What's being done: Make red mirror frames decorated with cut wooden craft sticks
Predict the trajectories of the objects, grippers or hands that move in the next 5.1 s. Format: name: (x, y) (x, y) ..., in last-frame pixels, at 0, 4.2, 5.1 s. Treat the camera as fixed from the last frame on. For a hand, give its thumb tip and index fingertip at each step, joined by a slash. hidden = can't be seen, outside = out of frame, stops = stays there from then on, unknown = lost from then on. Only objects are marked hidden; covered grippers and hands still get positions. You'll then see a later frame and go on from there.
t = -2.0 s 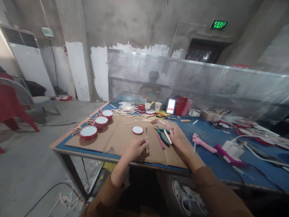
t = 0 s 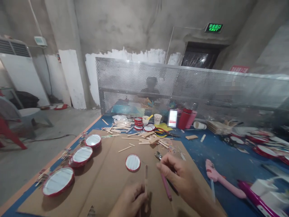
flat wooden craft stick: (146, 186) (150, 181) (142, 182)
light gray pen: hidden (133, 123) (153, 120)
left hand: (150, 193)/(149, 200) (151, 199)/(148, 204) (145, 189)/(144, 196)
right hand: (157, 163)/(164, 175) (131, 119)/(133, 122) (148, 119)/(147, 118)

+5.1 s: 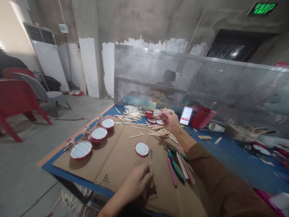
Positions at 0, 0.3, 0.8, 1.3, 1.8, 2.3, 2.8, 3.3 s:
flat wooden craft stick: (151, 166) (152, 169) (154, 171) (155, 173) (154, 170) (154, 171) (153, 167) (154, 167)
light gray pen: (166, 113) (182, 131) (188, 200) (176, 200) (170, 202) (173, 203) (176, 206) (169, 199)
left hand: (153, 173)/(152, 178) (153, 175)/(153, 181) (155, 180)/(155, 187) (155, 181)/(154, 192) (154, 180)/(153, 189) (154, 181)/(153, 189) (153, 177)/(153, 182) (155, 176)/(153, 182)
right hand: (162, 111)/(161, 110) (171, 124)/(174, 125) (178, 182)/(176, 182) (167, 187)/(165, 185) (161, 190)/(160, 188) (163, 189)/(162, 188) (167, 190)/(166, 188) (160, 187)/(160, 185)

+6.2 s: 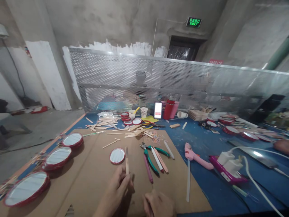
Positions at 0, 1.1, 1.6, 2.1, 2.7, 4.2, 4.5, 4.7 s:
flat wooden craft stick: (127, 164) (130, 171) (133, 170) stops
left hand: (132, 173)/(132, 173) (132, 180)/(130, 189) stops
right hand: (146, 196)/(146, 200) (146, 197)/(147, 203) (146, 198)/(148, 211) (162, 166)/(161, 169) (158, 155)/(163, 158) (164, 154)/(165, 161) (173, 148)/(175, 151) (170, 148)/(173, 151)

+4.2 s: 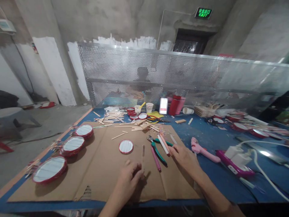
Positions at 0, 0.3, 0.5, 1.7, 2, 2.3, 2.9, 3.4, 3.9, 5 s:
white marker with red end: (163, 145) (163, 145) (163, 145) (163, 145) (163, 145) (163, 145) (163, 145) (163, 145) (161, 145) (185, 180)
gray craft knife: (174, 140) (174, 140) (175, 142) (171, 145) (171, 146) (172, 149) (168, 144) (172, 148) stops
right hand: (171, 147)/(172, 153) (181, 142)/(182, 145) (177, 141)/(180, 145) (172, 145)/(174, 151) (172, 148)/(175, 153) (171, 144)/(173, 150) (161, 156)/(164, 164) (169, 149)/(169, 155) (164, 145)/(161, 141) (178, 180)/(180, 170)

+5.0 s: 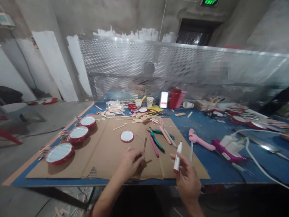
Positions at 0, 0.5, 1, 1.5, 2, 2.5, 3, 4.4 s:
white marker with red end: (178, 157) (195, 169) (189, 162) (181, 165) (165, 157) (162, 166) (171, 159) (158, 168)
right hand: (173, 163)/(176, 154) (196, 161)/(193, 164) (182, 158)/(184, 154) (177, 155)/(176, 154) (159, 151)/(159, 149) (158, 156)/(156, 156) (170, 157)/(166, 150) (156, 161)/(152, 159)

